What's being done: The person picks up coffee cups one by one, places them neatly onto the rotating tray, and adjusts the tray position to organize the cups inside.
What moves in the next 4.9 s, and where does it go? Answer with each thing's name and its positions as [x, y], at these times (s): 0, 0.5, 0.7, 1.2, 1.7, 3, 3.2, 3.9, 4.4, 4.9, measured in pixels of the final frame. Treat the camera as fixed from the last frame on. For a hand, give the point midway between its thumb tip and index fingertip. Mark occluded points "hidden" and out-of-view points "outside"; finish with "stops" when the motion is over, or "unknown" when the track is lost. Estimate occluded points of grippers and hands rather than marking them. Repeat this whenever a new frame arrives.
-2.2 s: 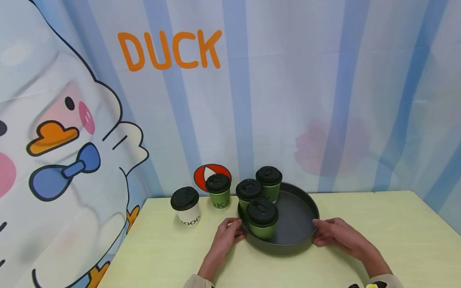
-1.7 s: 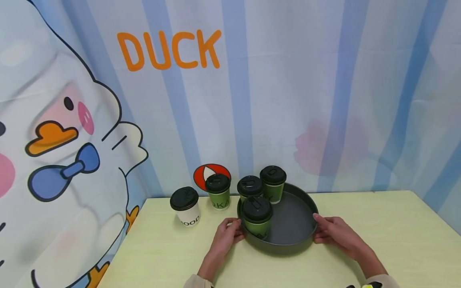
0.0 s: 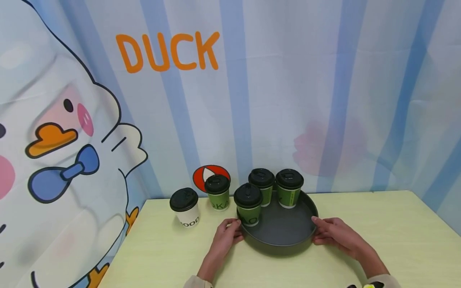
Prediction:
white coffee cup with black lid: [186, 207] [186, 207] [186, 207] [186, 207] [186, 207] [187, 204] [189, 198] [236, 200] [268, 218] [272, 222]
left hand: [238, 214] [229, 208] [218, 195] [183, 186] [184, 189] [189, 187] [191, 181] [236, 183] [267, 198] [271, 204]

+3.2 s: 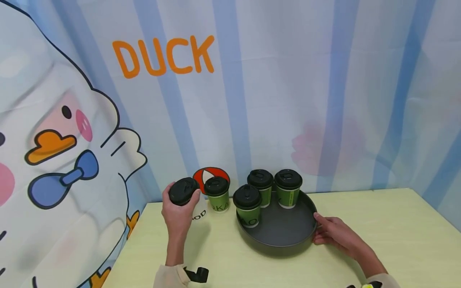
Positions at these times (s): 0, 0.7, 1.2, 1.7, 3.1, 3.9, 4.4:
white coffee cup with black lid: [188, 200] [234, 202] [266, 219] [271, 223] stops
left hand: [190, 184] [234, 184] [266, 199] [270, 205] [267, 205] [237, 197] [239, 216]

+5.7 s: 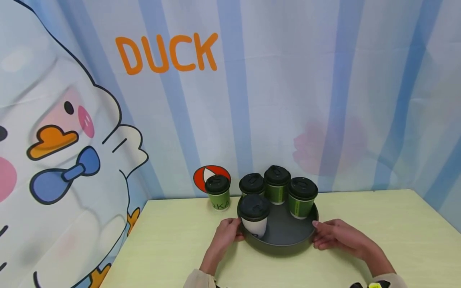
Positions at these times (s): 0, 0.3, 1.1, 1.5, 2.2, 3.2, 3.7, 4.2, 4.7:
green coffee cup with black lid: [218, 192] [218, 192] [218, 192] [218, 192] [218, 193] [217, 193] [205, 180] [237, 182] [276, 208]
left hand: [240, 214] [240, 215] [239, 214] [231, 206] [215, 178] [218, 181] [208, 168] [238, 167] [274, 190]

